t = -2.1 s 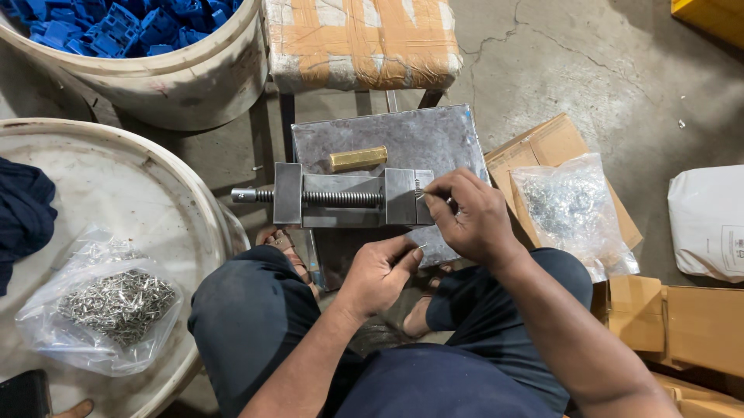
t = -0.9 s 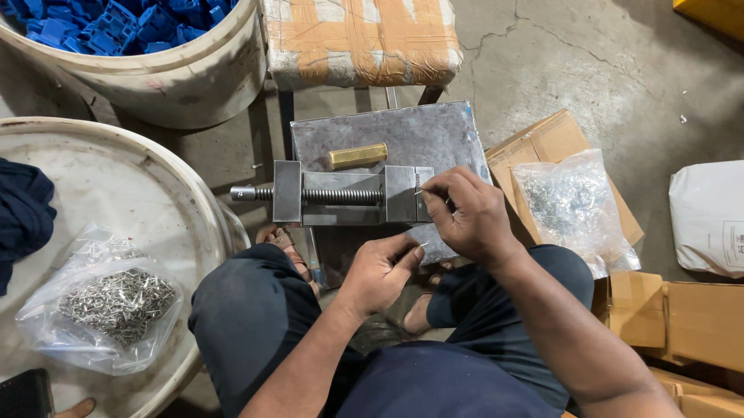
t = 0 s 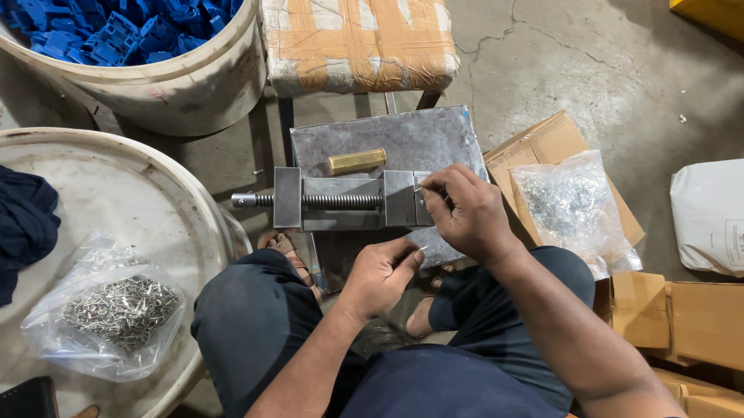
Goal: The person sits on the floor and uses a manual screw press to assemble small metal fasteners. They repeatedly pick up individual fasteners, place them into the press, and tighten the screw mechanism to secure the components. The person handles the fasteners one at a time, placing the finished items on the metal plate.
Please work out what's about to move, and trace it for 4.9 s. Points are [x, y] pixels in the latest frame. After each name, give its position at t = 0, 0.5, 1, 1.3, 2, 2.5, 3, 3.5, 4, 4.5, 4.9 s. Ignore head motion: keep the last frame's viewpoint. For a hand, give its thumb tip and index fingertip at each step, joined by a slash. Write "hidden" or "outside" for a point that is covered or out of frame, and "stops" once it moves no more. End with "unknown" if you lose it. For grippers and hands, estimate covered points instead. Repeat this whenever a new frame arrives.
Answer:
small metal pin: [423, 247] [417, 243] [414, 245] [419, 189] [415, 185] hidden hidden hidden hidden hidden hidden
small metal pin: hidden hidden hidden hidden hidden hidden [446, 202] [434, 232] [419, 246] [419, 191] [419, 192]
left hand: [421, 256]/[422, 258] [414, 249]/[418, 258] [407, 247]/[417, 258] [413, 246]/[419, 248] [417, 248]/[422, 247] [415, 253]/[417, 249] [414, 258]/[416, 254] [422, 252]/[421, 255] [414, 249]/[423, 260] stops
right hand: [427, 192]/[428, 186] [429, 197]/[425, 183] [421, 245]/[424, 237] [429, 193]/[430, 186] [420, 192]/[420, 187] [464, 199]/[463, 190] [451, 205]/[455, 198] [439, 237]/[438, 227] [426, 252]/[425, 242] [426, 196]/[426, 188] [425, 197]/[422, 188]

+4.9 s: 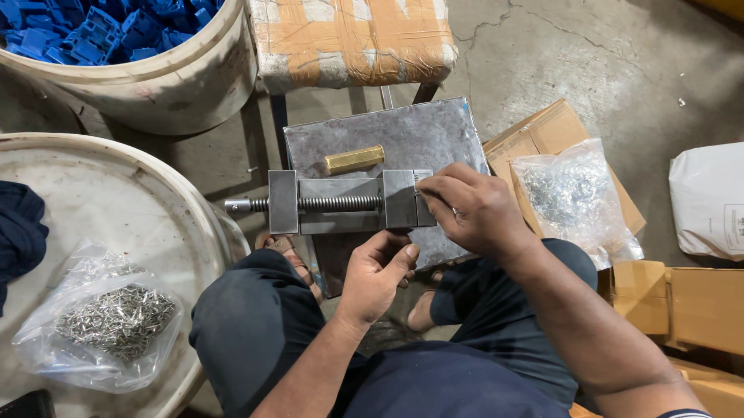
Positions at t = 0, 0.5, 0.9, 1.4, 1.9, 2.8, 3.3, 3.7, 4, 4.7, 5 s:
small metal pin: hidden hidden hidden hidden hidden [457, 212] [419, 252] [417, 197] [410, 195] hidden hidden
left hand: [414, 247]/[416, 250] [417, 250]/[418, 250] [417, 251]/[420, 250] [413, 249]/[413, 246] [419, 262]/[410, 258] [422, 260]/[416, 255] [415, 257]/[421, 269] [410, 252]/[415, 249] stops
right hand: [425, 196]/[422, 188] [418, 238]/[419, 203] [415, 239]/[419, 197] [465, 205]/[469, 176] [466, 212]/[466, 197] [457, 220]/[458, 216] [427, 258]/[429, 245] [429, 201]/[429, 193] [422, 202]/[420, 192] [459, 213]/[458, 201] [466, 224]/[463, 212]

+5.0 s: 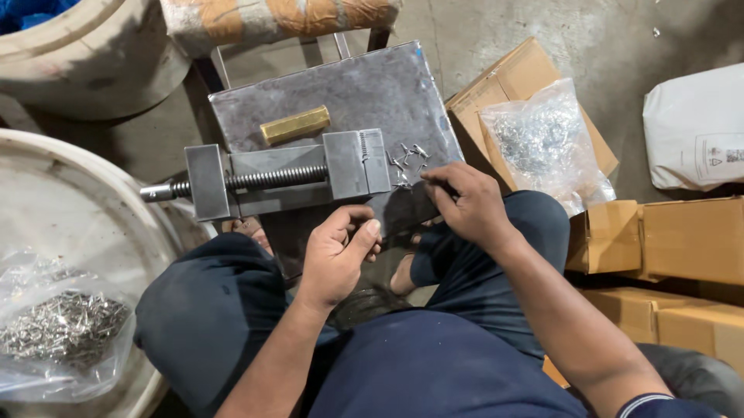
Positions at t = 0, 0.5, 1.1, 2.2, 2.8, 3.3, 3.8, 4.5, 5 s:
small metal pin: [403, 185] [405, 184] [384, 228] [369, 156] hidden hidden hidden hidden hidden
small metal pin: hidden hidden hidden hidden [406, 186] [403, 187] [395, 198] hidden hidden
left hand: [375, 225]/[378, 218] [382, 227]/[383, 217] [376, 223]/[385, 234] [387, 231]/[386, 224] [384, 228]/[386, 221] [385, 229]/[384, 220] [373, 221]/[384, 224] [374, 222]/[377, 220] [380, 224]/[382, 216]
right hand: [431, 189]/[427, 176] [418, 186]/[422, 178] [392, 224]/[393, 216] [379, 161]/[379, 151] [425, 192]/[425, 179] [410, 191]/[415, 182] [396, 198]/[400, 191] [393, 168]/[390, 157] [407, 190]/[409, 180]

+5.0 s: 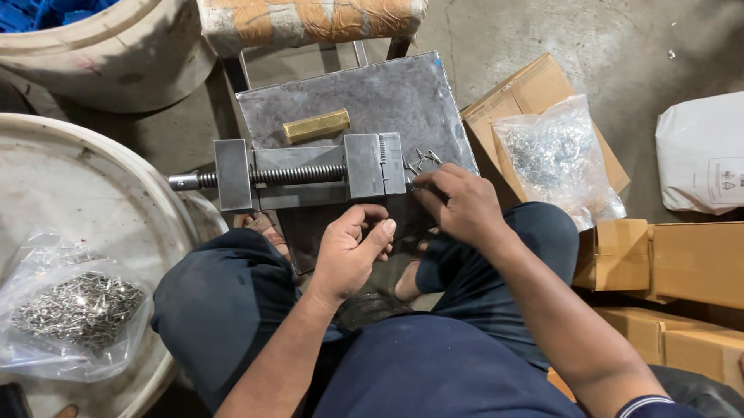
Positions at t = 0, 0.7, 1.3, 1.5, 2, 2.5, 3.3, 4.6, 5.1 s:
small metal pin: [412, 183] [404, 218] [395, 219] [392, 218] [387, 219] [386, 179] hidden hidden hidden
small metal pin: hidden hidden hidden hidden hidden hidden hidden [396, 196] [385, 185]
left hand: [391, 225]/[392, 217] [398, 228]/[400, 222] [394, 225]/[394, 221] [393, 224]/[392, 223] [365, 238]/[371, 224] [373, 239]/[372, 223] [377, 217]/[371, 214] [386, 226]/[388, 225] [391, 230]/[389, 225]
right hand: [418, 193]/[421, 183] [414, 213]/[411, 214] [403, 210]/[401, 209] [400, 212]/[398, 211] [395, 223]/[400, 215] [393, 181]/[400, 173] [410, 234]/[411, 222] [405, 202]/[410, 193] [391, 188]/[394, 178]

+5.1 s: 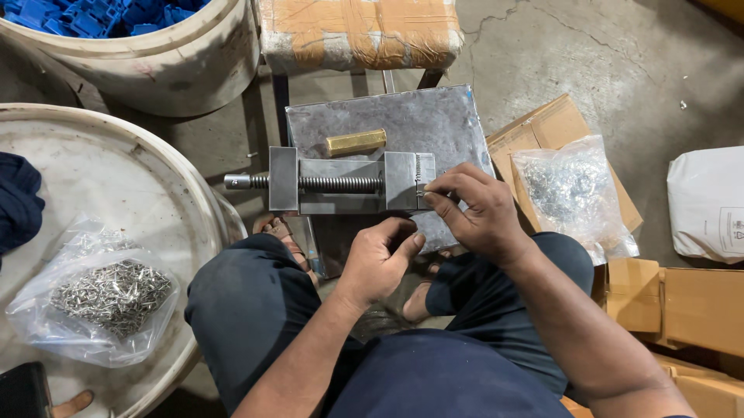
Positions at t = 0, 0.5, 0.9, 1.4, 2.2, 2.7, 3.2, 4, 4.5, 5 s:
small metal pin: hidden hidden hidden hidden hidden hidden [447, 202] [439, 206] [440, 221] [428, 237]
right hand: [428, 197]/[431, 188] [428, 197]/[431, 189] [431, 195]/[426, 183] [424, 204]/[422, 182] [424, 204]/[424, 180] [468, 208]/[466, 198] [450, 211]/[456, 205] [448, 220]/[445, 206] [446, 223]/[447, 216] [435, 239]/[432, 230]

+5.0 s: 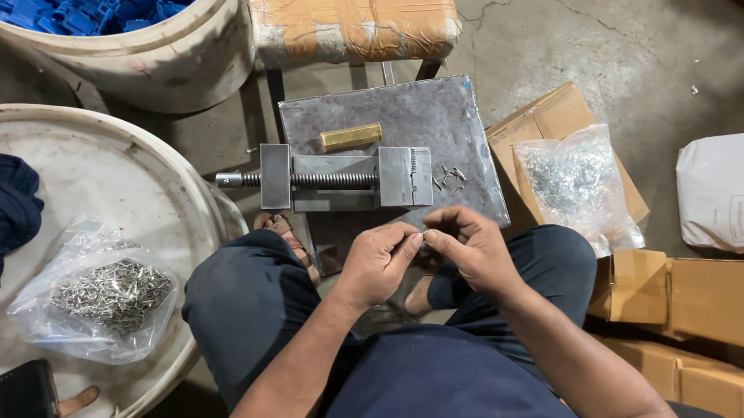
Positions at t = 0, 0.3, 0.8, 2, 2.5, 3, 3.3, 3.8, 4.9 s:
small metal pin: [422, 236] [420, 203] [408, 190] hidden hidden hidden hidden hidden hidden
small metal pin: hidden hidden hidden [417, 234] [410, 193] [410, 192] hidden hidden hidden
left hand: [419, 239]/[417, 240] [415, 235]/[412, 223] [415, 238]/[411, 221] [414, 235]/[413, 240] [416, 240]/[411, 228] stops
right hand: [429, 238]/[426, 229] [430, 209]/[432, 201] [420, 198]/[416, 185] [423, 238]/[426, 231] [419, 197]/[422, 189] [416, 199]/[418, 189] [448, 171]/[447, 147] [439, 244]/[440, 184] [434, 249]/[433, 245]

